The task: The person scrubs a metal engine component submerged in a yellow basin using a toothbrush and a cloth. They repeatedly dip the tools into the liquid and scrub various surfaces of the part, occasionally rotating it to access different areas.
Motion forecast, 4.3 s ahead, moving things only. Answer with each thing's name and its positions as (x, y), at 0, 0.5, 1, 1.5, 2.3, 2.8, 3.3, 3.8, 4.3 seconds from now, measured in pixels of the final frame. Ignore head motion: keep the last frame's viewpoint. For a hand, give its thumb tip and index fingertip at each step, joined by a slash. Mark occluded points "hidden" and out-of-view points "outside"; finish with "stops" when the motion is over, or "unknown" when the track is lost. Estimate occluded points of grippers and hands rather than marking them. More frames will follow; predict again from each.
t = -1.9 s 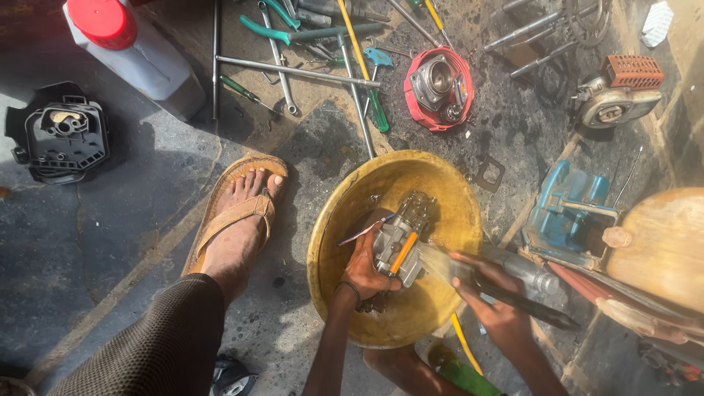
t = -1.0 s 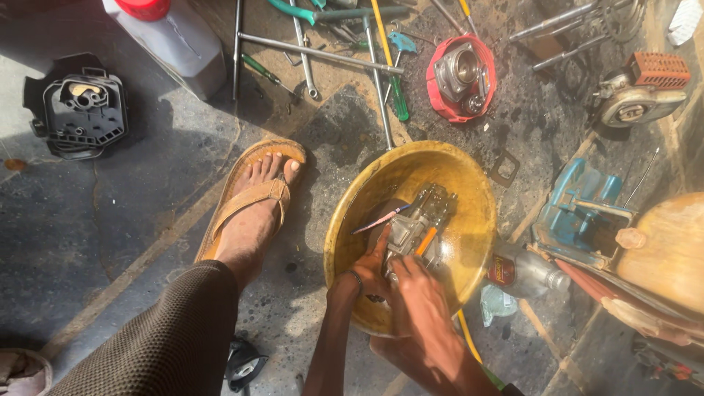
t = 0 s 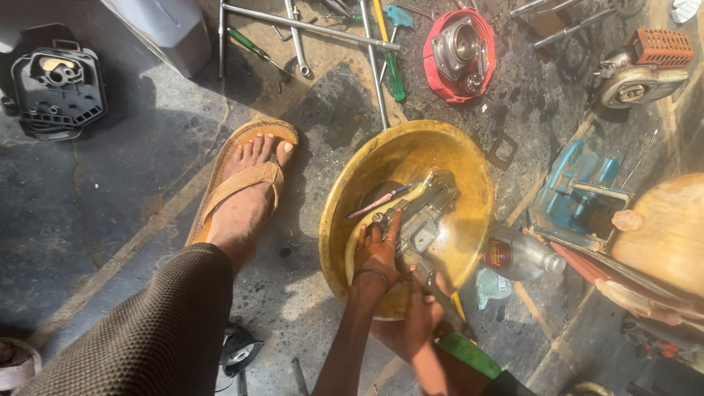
dark-handled paintbrush: (437, 291) (429, 299) (419, 295) (411, 290) (416, 303) (408, 295) (438, 307) (447, 265) (482, 267)
left hand: (409, 272)/(396, 213) (390, 274)/(401, 209) (374, 268)/(372, 209) (373, 265)/(374, 207) (366, 267)/(374, 206) (365, 266)/(370, 211) (377, 263)/(381, 212) (394, 254)/(407, 218) (408, 263)/(411, 221)
right hand: (413, 271)/(421, 261) (411, 272)/(385, 275) (399, 272)/(395, 254) (391, 281)/(394, 251) (395, 278)/(391, 283) (387, 286)/(385, 279) (410, 309)/(416, 283) (439, 264)/(434, 246) (462, 270)/(477, 251)

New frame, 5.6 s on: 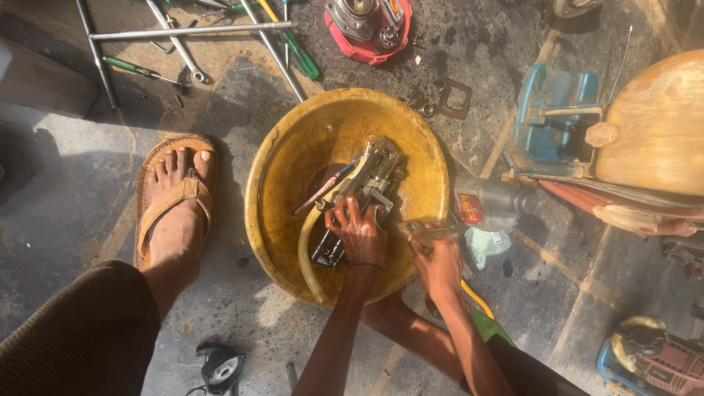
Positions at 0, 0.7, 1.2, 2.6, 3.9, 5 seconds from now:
dark-handled paintbrush: (431, 232) (433, 232) (422, 230) (448, 224) (393, 238) (388, 248)
left hand: (369, 224)/(372, 208) (353, 202)/(356, 185) (225, 104)/(210, 90) (366, 215)/(368, 175) (365, 206)/(332, 167) (341, 200)/(336, 171)
right hand: (412, 238)/(417, 224) (417, 236)/(422, 220) (412, 242)/(417, 225) (426, 230)/(436, 225) (389, 243)/(387, 233) (380, 245)/(373, 235)

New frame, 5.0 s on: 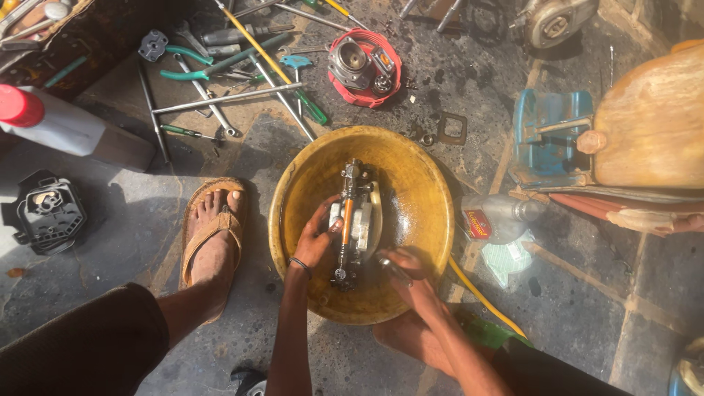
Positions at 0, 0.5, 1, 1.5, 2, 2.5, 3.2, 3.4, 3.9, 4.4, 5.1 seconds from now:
metal engine component: (354, 224) (352, 223) (354, 220) (367, 211) (360, 212) (362, 217) (361, 209) stops
dark-handled paintbrush: (395, 270) (400, 267) (436, 279) (378, 264) (402, 258) (399, 264) (393, 254) (418, 234) (403, 253) (400, 240) (403, 255)
left hand: (343, 222)/(338, 197) (338, 212)/(337, 202) (343, 208)/(336, 197) (361, 210)/(346, 195) (358, 210)/(348, 198) (361, 213)/(350, 200) (362, 212)/(350, 198) (361, 212)/(349, 198) (359, 210)/(349, 197) (360, 212)/(349, 197) (355, 212)/(355, 199)
right hand: (387, 266)/(380, 257) (390, 247)/(390, 240) (404, 275)/(401, 251) (361, 249)/(367, 231) (378, 253)/(382, 237) (374, 256)/(377, 246) (378, 255)/(386, 245) (382, 244)/(393, 230) (380, 250)/(393, 231) (378, 247)/(384, 238) (381, 252)/(384, 243)

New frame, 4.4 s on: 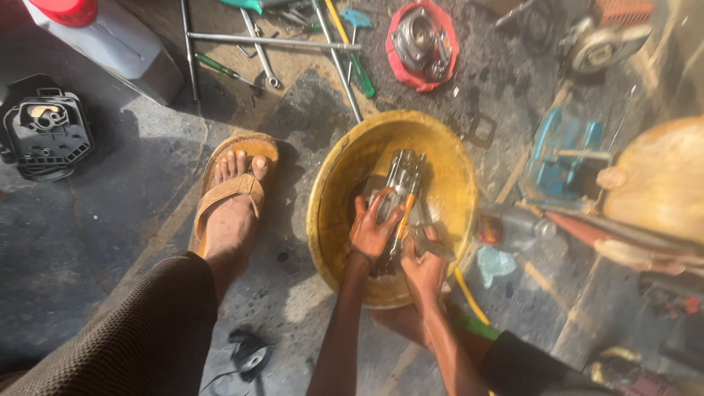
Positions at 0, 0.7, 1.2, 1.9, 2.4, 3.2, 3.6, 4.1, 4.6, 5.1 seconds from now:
metal engine component: (398, 209) (398, 207) (395, 217) (391, 219) stops
dark-handled paintbrush: (430, 245) (430, 261) (465, 256) (408, 250) (403, 254) (375, 328) (369, 348) (365, 318) (365, 349) (387, 327)
left hand: (403, 212)/(391, 191) (396, 209)/(393, 194) (396, 211)/(391, 193) (387, 205)/(382, 199) stops
right hand: (407, 247)/(413, 240) (408, 253)/(412, 244) (428, 253)/(436, 250) (402, 242)/(405, 225) (392, 253)/(404, 235) (372, 329)/(369, 303) (380, 328)/(373, 298) (376, 312)/(372, 301) (368, 331)/(363, 304) (387, 312)/(377, 295)

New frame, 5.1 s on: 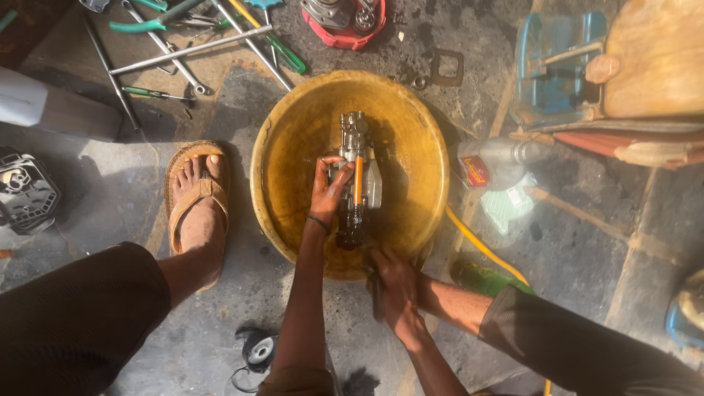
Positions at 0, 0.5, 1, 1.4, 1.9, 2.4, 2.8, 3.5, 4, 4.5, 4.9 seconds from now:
dark-handled paintbrush: (374, 284) (365, 238) (372, 255) (386, 217) (387, 123) (375, 164) (375, 151) (382, 110) (374, 160) (368, 153) (366, 178)
right hand: (371, 270)/(358, 255) (361, 231)/(346, 208) (363, 260)/(349, 248) (370, 219)/(354, 202) (377, 126)/(369, 113) (370, 149)/(352, 120) (361, 150)/(356, 132) (374, 128)/(385, 118) (370, 146)/(357, 114) (379, 143)/(359, 122) (368, 141)/(362, 127)

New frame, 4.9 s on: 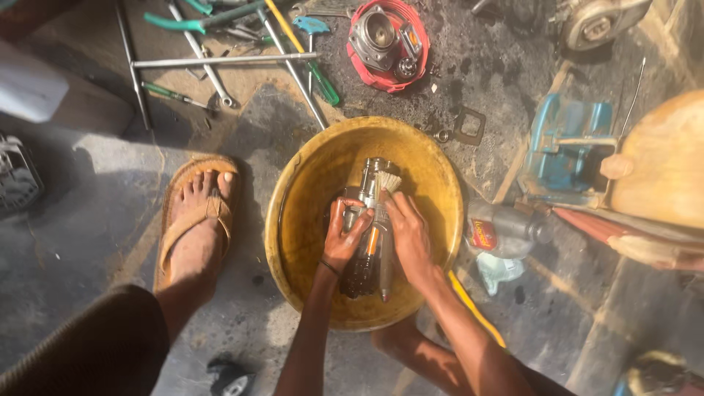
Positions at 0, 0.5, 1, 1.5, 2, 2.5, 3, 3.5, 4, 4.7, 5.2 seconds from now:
metal engine component: (367, 227) (368, 225) (366, 230) (370, 226) (369, 228) (366, 221) (366, 225) (354, 222) (353, 221) (350, 223) (357, 227)
dark-handled paintbrush: (386, 231) (397, 200) (392, 226) (430, 201) (478, 187) (417, 205) (421, 216) (400, 252) (409, 248) (411, 187) (398, 184)
left hand: (370, 211)/(360, 205) (366, 216)/(359, 211) (370, 213)/(360, 208) (369, 217)/(360, 213) (387, 218)/(349, 189) (380, 213)/(351, 185) (385, 215)/(341, 202) (360, 209)/(330, 198) (351, 205)/(325, 196) (347, 208)/(329, 199) (354, 213)/(333, 200)
right hand: (394, 194)/(389, 178) (392, 207)/(388, 181) (391, 206)/(393, 173) (411, 205)/(409, 188) (455, 188)/(443, 163) (418, 189)/(390, 162) (412, 220)/(401, 203) (415, 247)/(389, 229) (415, 240)/(393, 233) (398, 180)/(382, 168) (397, 175)/(382, 164)

